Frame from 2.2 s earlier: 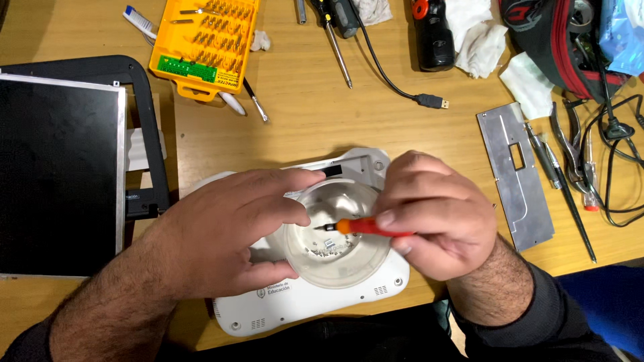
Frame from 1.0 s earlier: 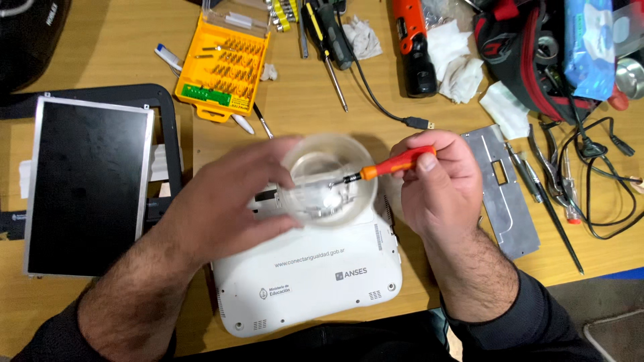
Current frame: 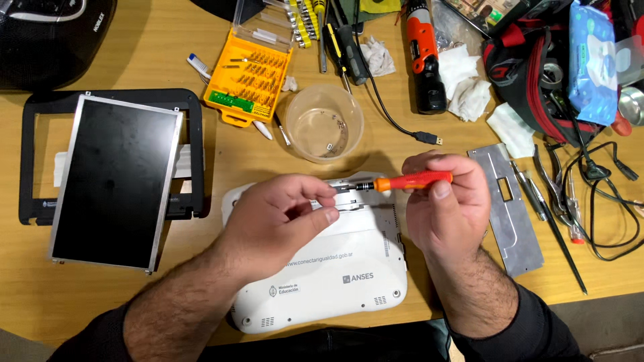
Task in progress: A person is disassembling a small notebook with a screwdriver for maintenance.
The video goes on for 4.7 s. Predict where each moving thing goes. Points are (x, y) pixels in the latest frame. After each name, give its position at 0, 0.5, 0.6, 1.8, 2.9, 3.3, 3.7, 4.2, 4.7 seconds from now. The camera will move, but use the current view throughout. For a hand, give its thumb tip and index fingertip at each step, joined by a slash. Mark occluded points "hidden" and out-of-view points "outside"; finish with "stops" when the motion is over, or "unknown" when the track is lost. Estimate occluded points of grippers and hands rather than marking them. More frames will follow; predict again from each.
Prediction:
red and orange screwdriver: (396, 183) (389, 190) (390, 190) (390, 194) (390, 201) (381, 213) (377, 211) (414, 280) (395, 318)
left hand: (334, 215)/(332, 203) (335, 206)/(341, 197) (334, 205)/(340, 196) (337, 207)/(338, 196) (327, 199)/(330, 198) (324, 199)/(328, 205) (326, 206)/(331, 198) (328, 262)/(337, 248) (325, 266)/(336, 256)
right hand: (441, 183)/(433, 168) (430, 191)/(425, 172) (428, 192)/(427, 172) (421, 198)/(422, 179) (422, 207)/(421, 191) (406, 229)/(402, 208) (402, 222)/(401, 202) (446, 296)/(437, 276) (405, 338)/(398, 314)

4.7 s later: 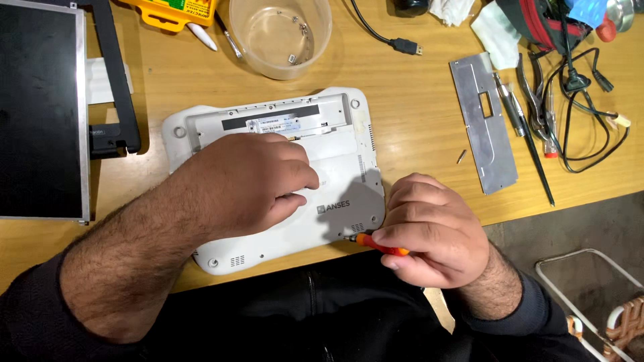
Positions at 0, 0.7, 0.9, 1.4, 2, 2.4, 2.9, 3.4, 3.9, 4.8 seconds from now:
red and orange screwdriver: (374, 242) (357, 248) (355, 245) (359, 251) (354, 250) (358, 245) (352, 245) (350, 248) (347, 238) (348, 239)
left hand: (296, 201)/(307, 189) (318, 230)/(326, 206) (349, 264)/(333, 236) (333, 238)/(333, 245) (348, 236)/(357, 246) (360, 251)/(347, 238) (361, 276)/(348, 233) (361, 254)/(345, 244) (369, 263)/(345, 237) (363, 255)/(343, 236)
right hand: (386, 262)/(378, 239) (348, 271)/(350, 240) (340, 279)/(355, 238) (357, 265)/(353, 240) (370, 258)/(353, 245) (336, 287)/(383, 240) (352, 266)/(367, 234) (370, 260)/(348, 247) (371, 255)/(358, 238) (366, 255)/(359, 239)

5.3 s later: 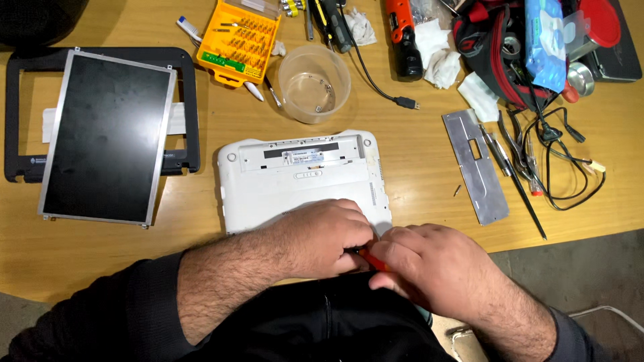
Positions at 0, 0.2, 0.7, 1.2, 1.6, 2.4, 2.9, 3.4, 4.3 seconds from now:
red and orange screwdriver: (371, 258) (364, 255) (364, 256) (403, 110) (425, 108) (352, 197) (381, 169) (375, 174) (362, 189)
clear plastic tub of screws: (314, 83) (314, 83) (314, 83) (320, 86) (334, 111) (342, 180) (339, 187) (334, 177) (333, 181)
left hand: (372, 265)/(358, 251) (367, 262)/(360, 252) (359, 284)/(371, 245) (318, 161)/(312, 129) (319, 177)/(299, 164) (316, 241)/(304, 200) (306, 241)/(294, 205) (304, 233)/(296, 192) (309, 237)/(294, 197)
right hand: (370, 284)/(376, 258) (376, 271)/(365, 257) (378, 273)/(370, 262) (426, 119)/(426, 100) (454, 113)/(457, 95) (370, 203)/(358, 199) (403, 171)/(404, 160) (392, 179)/(389, 172) (375, 195)/(361, 192)

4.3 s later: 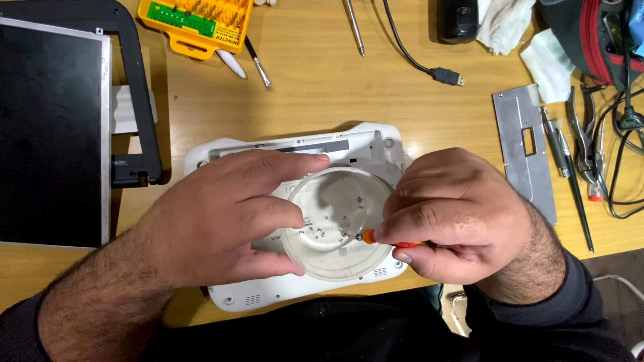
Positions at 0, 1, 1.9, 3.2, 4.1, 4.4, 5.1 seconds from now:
red and orange screwdriver: (379, 237) (452, 171) (425, 167) (414, 186) (397, 202) (383, 254) (286, 346)
clear plastic tub of screws: (339, 223) (326, 107) (317, 62) stops
left hand: (305, 273)/(286, 225) (312, 171)/(286, 138) (337, 185)/(345, 159) (332, 189)/(336, 182) (327, 208)/(333, 181) (305, 206)/(312, 168) (246, 293)/(250, 292)
right hand: (399, 253)/(378, 237) (506, 178)/(506, 149) (479, 181)/(480, 152) (459, 200)/(461, 176) (429, 221)/(430, 195) (417, 265)/(406, 241) outside/(270, 335)

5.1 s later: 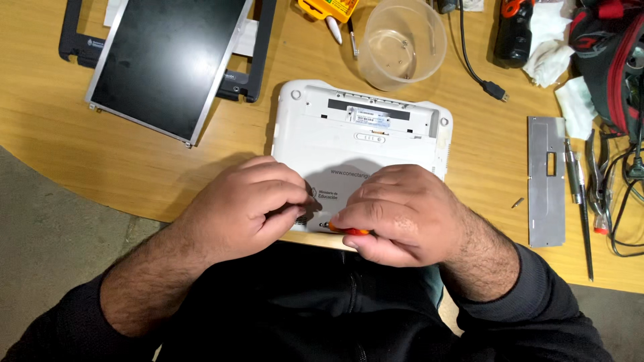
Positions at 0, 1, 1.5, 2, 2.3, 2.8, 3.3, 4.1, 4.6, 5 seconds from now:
red and orange screwdriver: (347, 230) hidden hidden (339, 243) (336, 248) hidden hidden (340, 242) (343, 248) (341, 250)
left hand: (302, 205)/(306, 205) (329, 219)/(329, 234) (335, 236)/(332, 233) (338, 234)/(337, 223) (346, 266)/(338, 223) (343, 234)/(333, 236) (350, 242)/(336, 229) (350, 247)/(332, 229) (343, 233)/(334, 226) (318, 214)/(330, 221)
right hand: (348, 240)/(333, 223) (335, 256)/(315, 237) (348, 252)/(316, 246) (340, 269)/(317, 235) (339, 262)/(327, 242) (349, 262)/(320, 251) (338, 254)/(322, 238) (332, 272)/(341, 235) (336, 265)/(326, 237) (338, 260)/(331, 242)

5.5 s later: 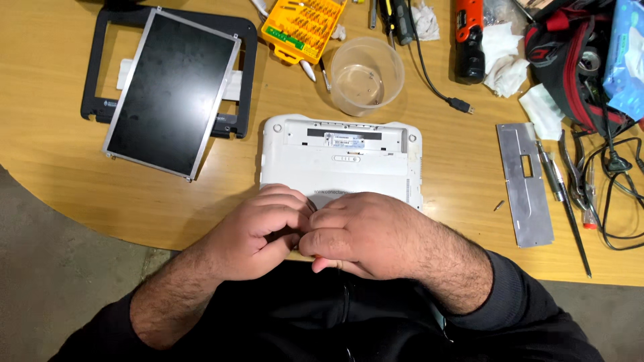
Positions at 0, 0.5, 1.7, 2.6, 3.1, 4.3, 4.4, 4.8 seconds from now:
red and orange screwdriver: (314, 262) (311, 264) (499, 109) (419, 158) (424, 155) (458, 122) (455, 123) (441, 133)
clear plastic tub of screws: (366, 76) (366, 76) (372, 79) (381, 173) (382, 166) (372, 66) (372, 70) (379, 56)
left hand: (301, 233)/(309, 235) (327, 262)/(313, 250) (342, 107)/(343, 111) (331, 193)/(328, 183) (332, 187)/(338, 176) (343, 103)/(344, 83) (341, 107)/(343, 87) (368, 149)/(383, 129)
right hand: (311, 267)/(304, 252) (312, 272)/(295, 260) (541, 126)/(548, 110) (429, 164)/(416, 155) (432, 159)/(420, 154) (499, 123)/(499, 109) (493, 123)/(494, 111) (481, 132)/(478, 117)

